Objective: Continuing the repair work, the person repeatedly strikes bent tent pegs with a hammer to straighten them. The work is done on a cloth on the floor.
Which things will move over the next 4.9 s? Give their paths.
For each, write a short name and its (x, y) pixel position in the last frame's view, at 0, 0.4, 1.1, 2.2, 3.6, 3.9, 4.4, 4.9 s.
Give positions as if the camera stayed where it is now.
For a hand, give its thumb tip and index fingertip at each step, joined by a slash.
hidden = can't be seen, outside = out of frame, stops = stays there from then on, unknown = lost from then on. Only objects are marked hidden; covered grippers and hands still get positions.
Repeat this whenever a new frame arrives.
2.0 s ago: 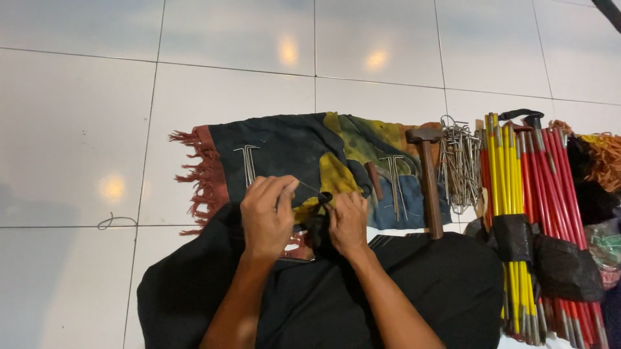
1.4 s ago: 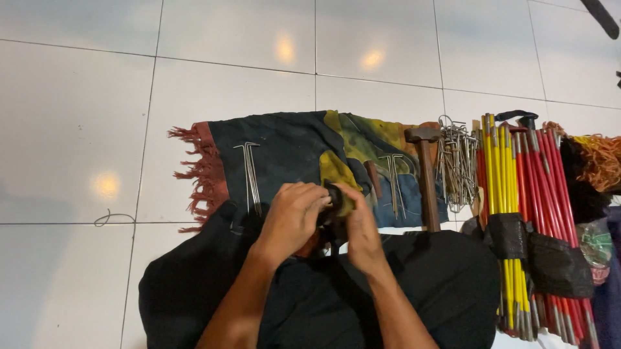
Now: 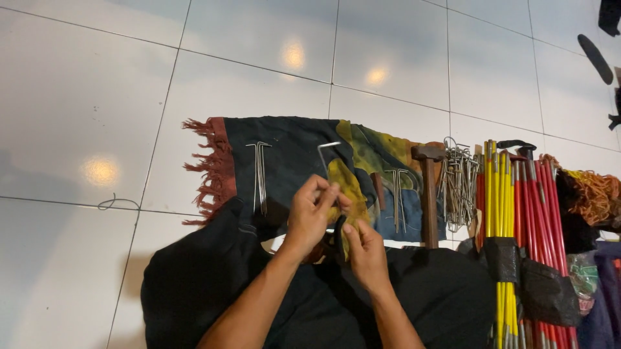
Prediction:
metal tent peg: (324, 170) (371, 200) (393, 223) (402, 244) (393, 223) (375, 208) (347, 184) (243, 166)
dark olive and yellow rag: (341, 238) (406, 215) (402, 211) (403, 228) (403, 215) (364, 227) (342, 242) (346, 242)
left hand: (338, 185)/(335, 197) (360, 212)/(354, 218) (378, 230)/(377, 239) (386, 248)/(379, 254) (375, 236)/(364, 244) (365, 233)/(354, 243) (348, 191)/(342, 211) (251, 158)/(247, 166)
right hand: (348, 224)/(359, 244) (449, 213)/(423, 192) (439, 192)/(410, 210) (459, 209)/(425, 233) (446, 195)/(423, 208) (380, 215)/(377, 236) (341, 222)/(341, 229) (355, 234)/(365, 253)

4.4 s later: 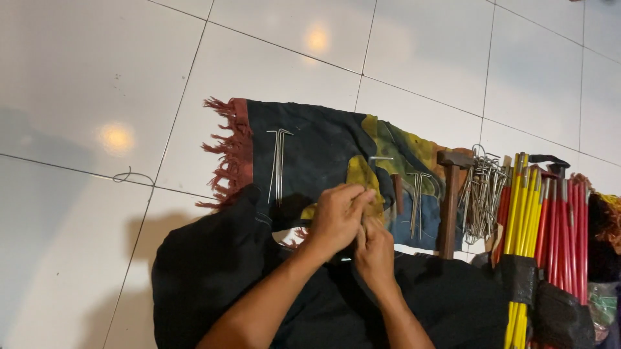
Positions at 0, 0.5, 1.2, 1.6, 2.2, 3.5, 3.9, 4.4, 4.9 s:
metal tent peg: (370, 184) (262, 153) (274, 166) hidden hidden hidden hidden hidden hidden
metal tent peg: hidden hidden hidden hidden (416, 199) (359, 209) (357, 207) (352, 186) hidden
dark olive and yellow rag: (357, 242) (358, 242) (375, 229) (389, 234) (378, 239) (365, 234) (366, 236) (385, 238) (391, 235)
left hand: (372, 193)/(364, 212) (271, 145)/(266, 153) (276, 169)/(268, 169) (358, 165)/(352, 163) (415, 172)/(416, 166) (356, 200)/(359, 204) (364, 208)/(360, 197) (348, 197)/(357, 209) (380, 235)/(374, 249)
right hand: (358, 222)/(357, 229) (369, 235)/(377, 255) (366, 222)/(370, 241) (366, 221)/(372, 234) (355, 228)/(345, 226) (371, 221)/(375, 218) (374, 230)/(370, 218) (417, 236)/(413, 223) (414, 221)/(396, 220)

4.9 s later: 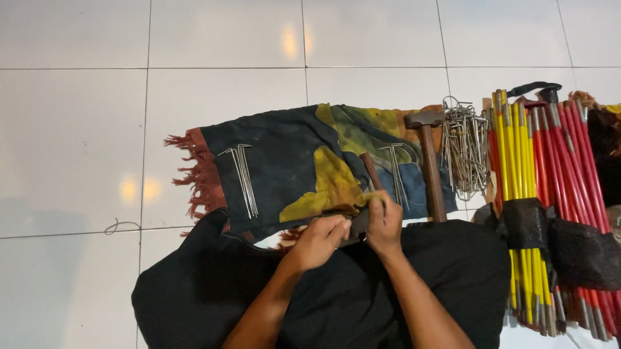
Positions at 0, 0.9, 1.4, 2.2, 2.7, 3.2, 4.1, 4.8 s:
metal tent peg: hidden hidden (354, 210) hidden hidden (320, 208) (313, 196) (297, 165)
dark olive and yellow rag: (360, 219) (366, 217) (373, 215) (359, 215) (357, 210) (332, 212) (357, 240) (363, 231)
left hand: (347, 222)/(346, 237) (333, 210)/(337, 226) (347, 218)/(346, 234) (342, 222)/(338, 232) (344, 225)/(345, 228) (323, 192)/(325, 201) (293, 180)/(292, 173) (277, 177)/(278, 177)
right hand: (377, 200)/(364, 203) (388, 187)/(361, 193) (375, 191)/(361, 191) (358, 199)/(349, 204) (352, 196)/(342, 200) (327, 217)/(329, 217) (341, 222)/(335, 214) (421, 180)/(434, 173)

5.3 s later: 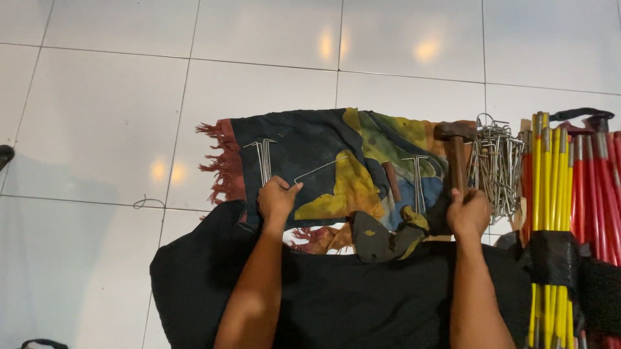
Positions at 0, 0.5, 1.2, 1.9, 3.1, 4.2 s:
wooden-handled hammer: (457, 170) (395, 178) (345, 194) (337, 194) (354, 191) (360, 186)
left hand: (299, 185)/(287, 188) (299, 182)/(289, 190) (299, 185)/(293, 191) (298, 186)/(293, 190) (302, 184)/(294, 191) (302, 182)/(296, 178)
right hand: (454, 191)/(466, 195) (390, 212)/(398, 204) (348, 221)/(355, 201) (341, 221)/(349, 202) (355, 221)/(366, 203) (361, 214)/(373, 199)

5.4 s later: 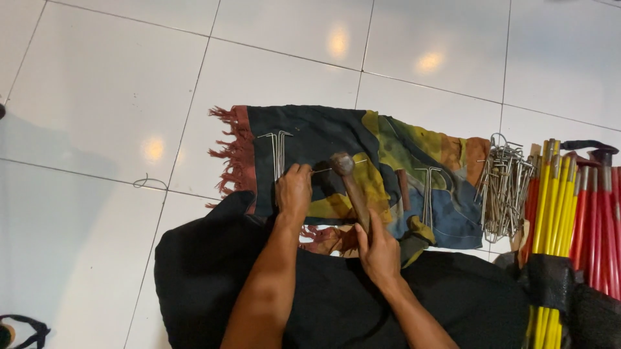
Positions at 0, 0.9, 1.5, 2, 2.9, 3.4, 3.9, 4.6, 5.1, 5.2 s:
wooden-handled hammer: (355, 196) (349, 198) (351, 197) (348, 198) (367, 189) (351, 194) (348, 201) (352, 201) (371, 189) (378, 186)
left hand: (310, 172)/(308, 175) (312, 173)/(310, 178) (303, 179)/(311, 179) (314, 174)/(314, 179) (322, 183)/(320, 185) (311, 178)/(311, 177) (308, 176)/(309, 175) (311, 175)/(310, 175) (313, 180)/(313, 181) (312, 182)/(317, 184)
right hand: (357, 227)/(368, 209) (354, 226)/(364, 210) (354, 230)/(363, 209) (354, 229)/(362, 212) (365, 217)/(377, 203) (354, 222)/(363, 206) (355, 234)/(363, 214) (357, 235)/(367, 214) (371, 222)/(383, 203) (374, 220)/(385, 203)

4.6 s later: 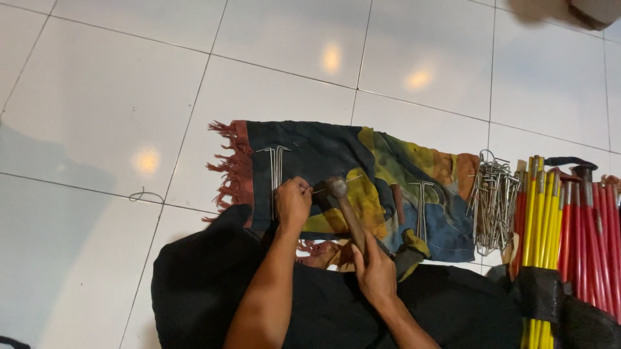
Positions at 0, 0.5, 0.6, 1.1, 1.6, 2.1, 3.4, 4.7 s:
metal tent peg: (336, 184) (334, 184) (335, 184) (336, 188) (335, 186) (338, 183) (334, 179) (335, 171)
wooden-handled hammer: (349, 215) (367, 203) (374, 200) (366, 207) (360, 210) (349, 219) (376, 191) (379, 190)
left hand: (308, 189)/(308, 189) (311, 193)/(310, 195) (310, 196)/(314, 198) (319, 200)/(317, 201) (315, 192)/(303, 194) (311, 193)/(302, 196) (315, 193)/(312, 191) (310, 180)/(307, 182)
right hand: (354, 249)/(363, 228) (368, 236)/(379, 217) (371, 234)/(381, 217) (365, 238)/(376, 220) (361, 242)/(371, 223) (354, 250)/(361, 229) (373, 216)/(382, 206) (373, 214)/(382, 207)

